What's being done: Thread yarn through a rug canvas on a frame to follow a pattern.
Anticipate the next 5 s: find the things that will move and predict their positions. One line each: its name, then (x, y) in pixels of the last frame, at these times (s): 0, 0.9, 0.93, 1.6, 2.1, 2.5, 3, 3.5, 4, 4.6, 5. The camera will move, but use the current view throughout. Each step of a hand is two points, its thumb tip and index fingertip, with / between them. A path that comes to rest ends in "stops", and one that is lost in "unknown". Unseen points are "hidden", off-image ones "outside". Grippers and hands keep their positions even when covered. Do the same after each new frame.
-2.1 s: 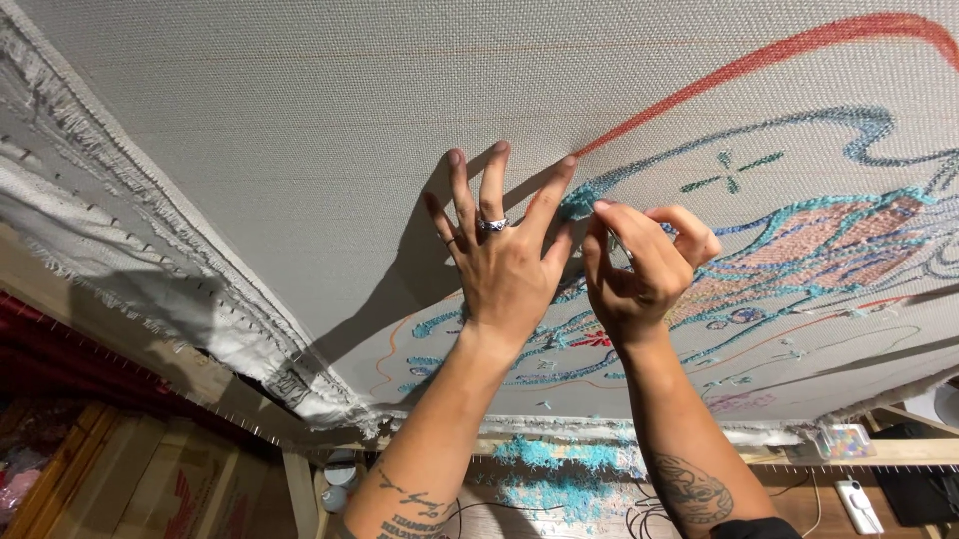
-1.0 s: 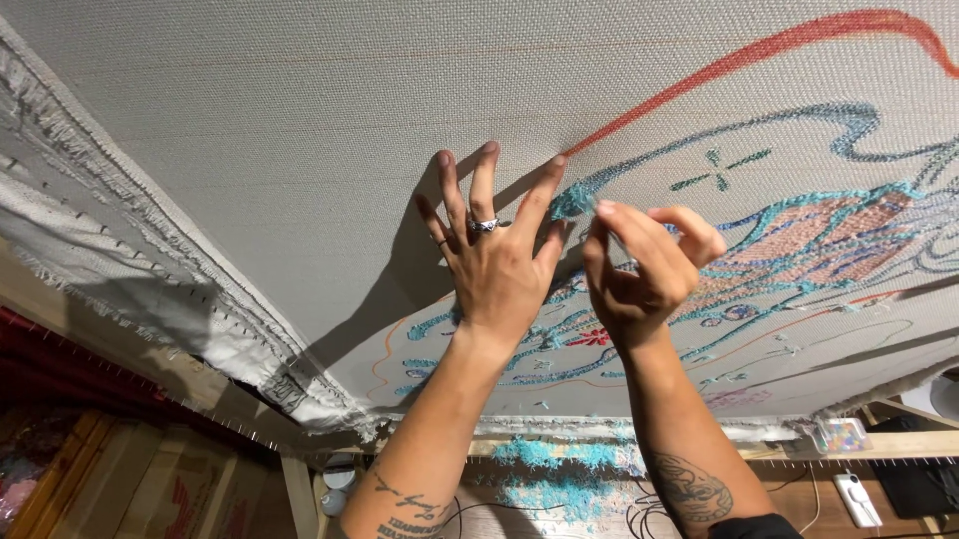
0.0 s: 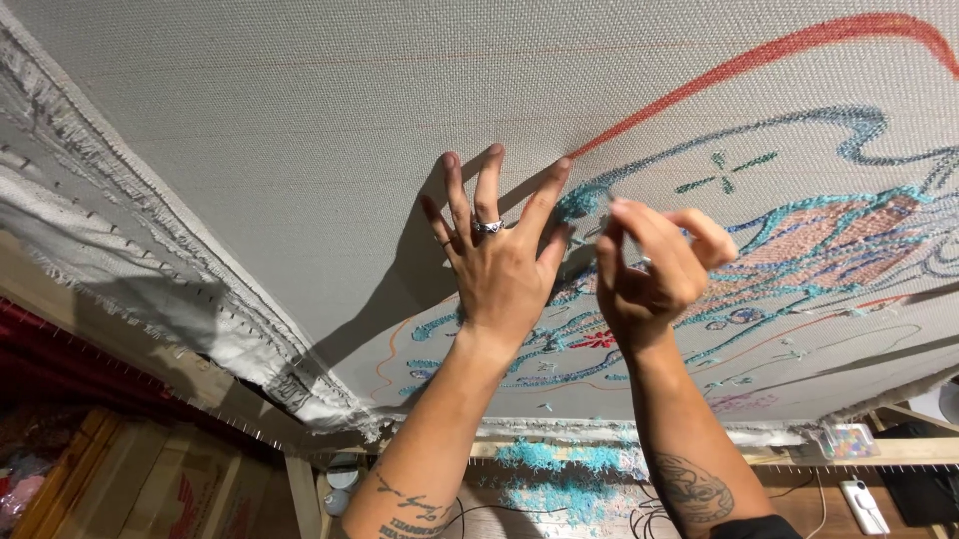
metal tweezers: (626, 235) (610, 244) (609, 244) (607, 242) (605, 241) (617, 244) (646, 248) (627, 245) (609, 243) (619, 244) (604, 244)
right hand: (595, 230)/(610, 203) (578, 221)/(588, 208) (575, 222)/(587, 206) (576, 218)/(584, 200) (568, 222)/(582, 202) (586, 223)/(597, 208) (619, 224)/(626, 212) (589, 231)/(606, 205) (571, 227)/(587, 204) (584, 226)/(596, 205) (578, 221)/(582, 206)

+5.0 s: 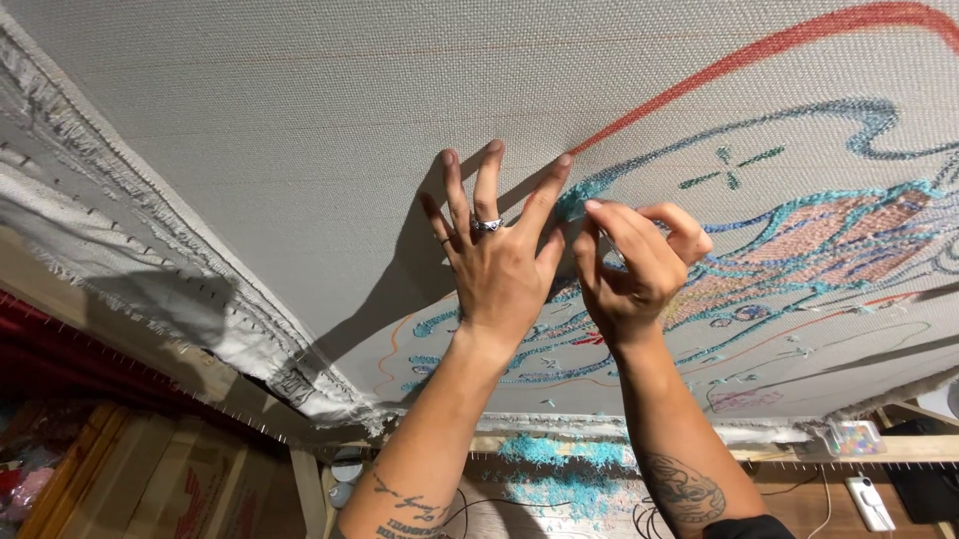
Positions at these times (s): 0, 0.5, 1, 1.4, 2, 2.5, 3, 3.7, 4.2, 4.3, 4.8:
metal tweezers: (605, 241) (611, 243) (675, 248) (679, 221) (694, 242) (720, 242) (708, 270) (738, 283) (659, 238) (644, 233) (611, 237)
left hand: (563, 226)/(573, 165) (562, 226)/(570, 164) (565, 224)/(570, 166) (596, 221)/(585, 185) (568, 258)/(558, 264) (598, 241)/(597, 232) (584, 266)/(584, 252) (605, 255)/(591, 228) (594, 312)/(569, 313) (596, 316)/(568, 314) (575, 206)/(568, 158)
right hand: (579, 217)/(583, 202) (584, 222)/(589, 205) (642, 233)/(657, 220) (653, 217)/(672, 179) (665, 231)/(672, 217) (689, 232)/(702, 222) (686, 256)/(693, 250) (714, 276)/(722, 266) (644, 224)/(651, 215) (625, 220)/(632, 211) (586, 221)/(599, 210)

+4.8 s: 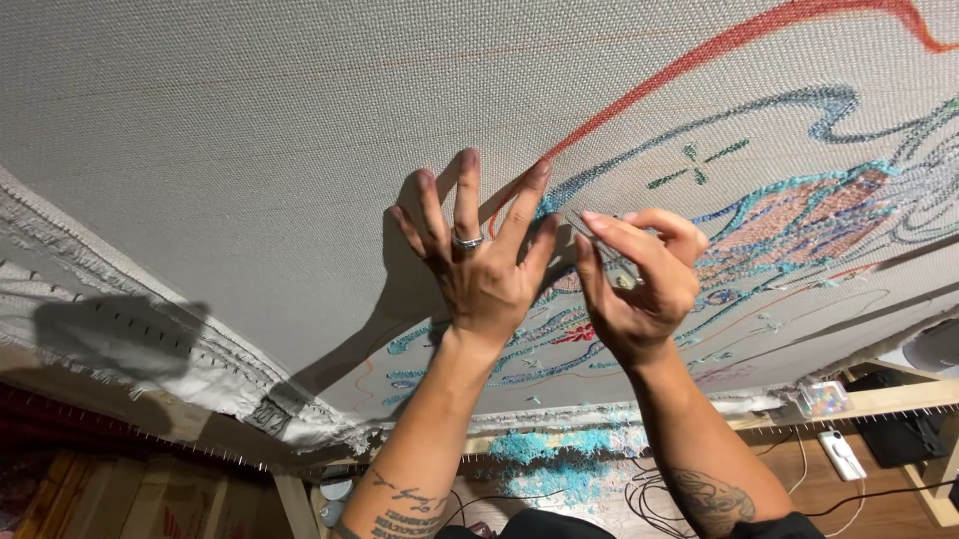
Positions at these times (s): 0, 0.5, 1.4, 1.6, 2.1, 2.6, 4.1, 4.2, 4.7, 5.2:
metal tweezers: (602, 247) (583, 240) (611, 247) (574, 235) (609, 242) (605, 230) (573, 239) (577, 242) (568, 243) (577, 247)
right hand: (575, 234)/(588, 221) (556, 215)/(561, 217) (586, 228)/(598, 220) (547, 224)/(558, 208) (580, 224)/(594, 215) (583, 212)/(592, 210) (547, 224)/(561, 209) (557, 220)/(563, 211) (546, 226)/(553, 214) (554, 232)/(564, 222)

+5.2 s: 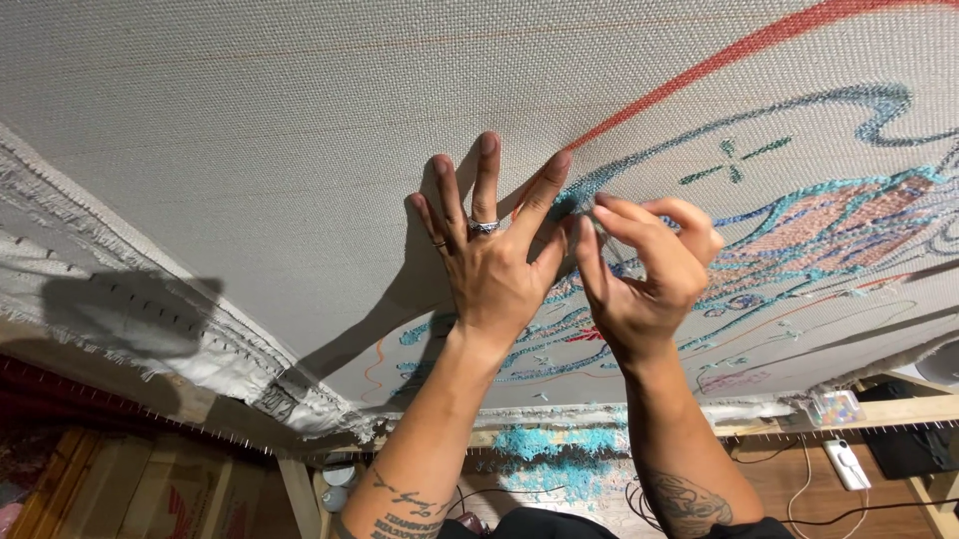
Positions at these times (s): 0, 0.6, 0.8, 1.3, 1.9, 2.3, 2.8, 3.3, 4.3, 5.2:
metal tweezers: (605, 241) (616, 244) (600, 237) (616, 251) (639, 251) (591, 235) (599, 237) (610, 241) (583, 235) (595, 239)
left hand: (574, 216)/(565, 163) (583, 220)/(564, 166) (575, 223)/(567, 168) (571, 250)/(552, 196) (561, 265)/(548, 209) (560, 264)/(548, 210) (559, 265)/(548, 210) (557, 265)/(544, 212) (524, 284)/(548, 221) (543, 268)/(549, 222)
right hand: (581, 225)/(593, 215) (587, 227)/(603, 214) (577, 225)/(590, 211) (591, 231)/(603, 223) (616, 220)/(624, 215) (570, 205)/(576, 207) (580, 211)/(589, 212) (586, 213)/(594, 217) (567, 202)/(571, 208) (574, 206)/(575, 211)

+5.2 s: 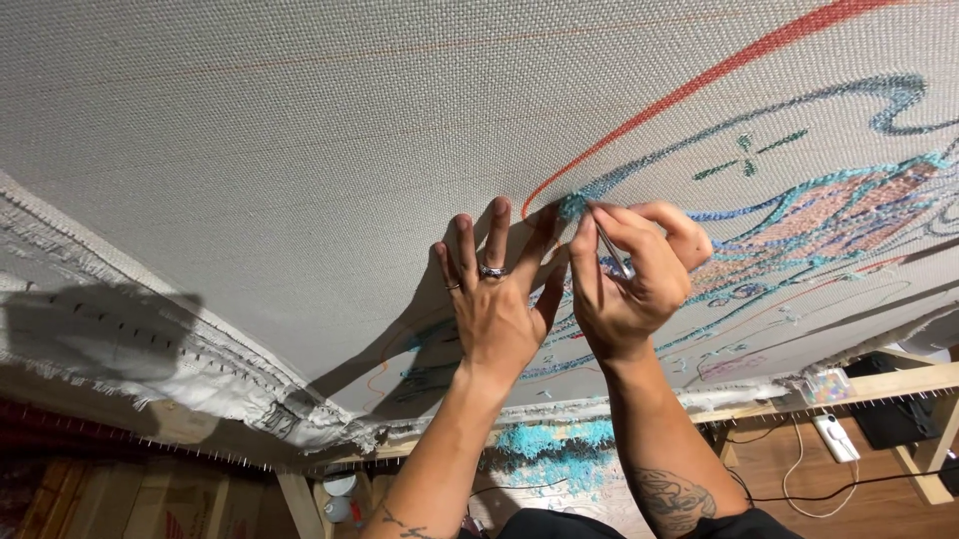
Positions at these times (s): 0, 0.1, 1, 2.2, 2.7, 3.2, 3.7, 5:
metal tweezers: (608, 243) (623, 248) (638, 254) (639, 257) (595, 234) (609, 241) (653, 248) (604, 236)
left hand: (548, 270)/(553, 224) (565, 269)/(557, 220) stops
right hand: (585, 210)/(587, 215) (607, 217)/(607, 217) (607, 217)/(618, 215) (612, 219)/(621, 221) (579, 205)/(584, 206) (589, 213)/(596, 212) (630, 213)/(635, 212) (583, 208)/(585, 211)

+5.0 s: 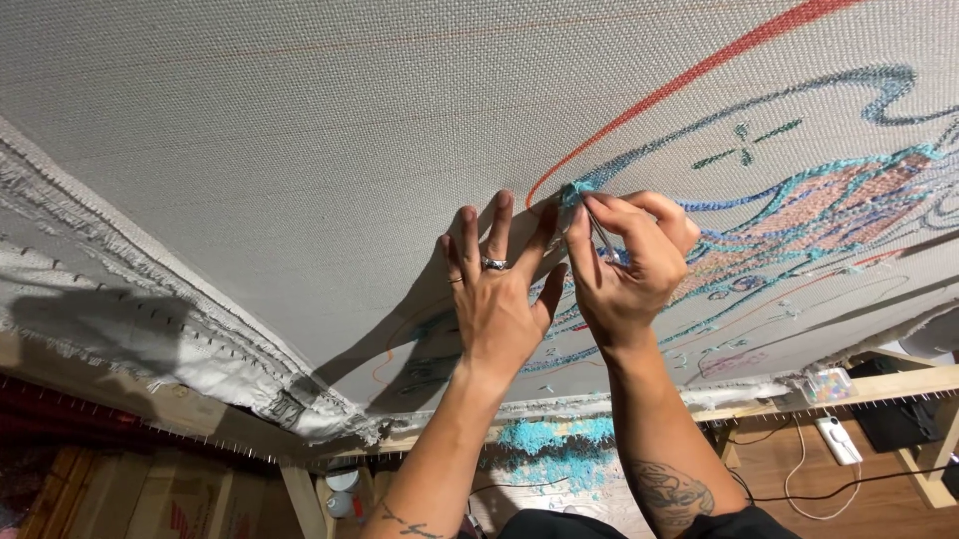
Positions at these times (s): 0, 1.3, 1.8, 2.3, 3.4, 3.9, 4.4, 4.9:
metal tweezers: (599, 229) (673, 238) (605, 241) (612, 228) (615, 221) (633, 238) (621, 233) (617, 223)
left hand: (561, 269)/(552, 216) (558, 226)/(546, 220) (553, 280)/(535, 265) (552, 224)/(549, 171) stops
right hand: (579, 202)/(581, 205) (642, 229)/(646, 221) (579, 228)/(588, 227) (593, 217)/(601, 210) (593, 212)/(602, 201) (603, 224)/(614, 222) (594, 223)/(601, 209) (595, 214)/(599, 202)

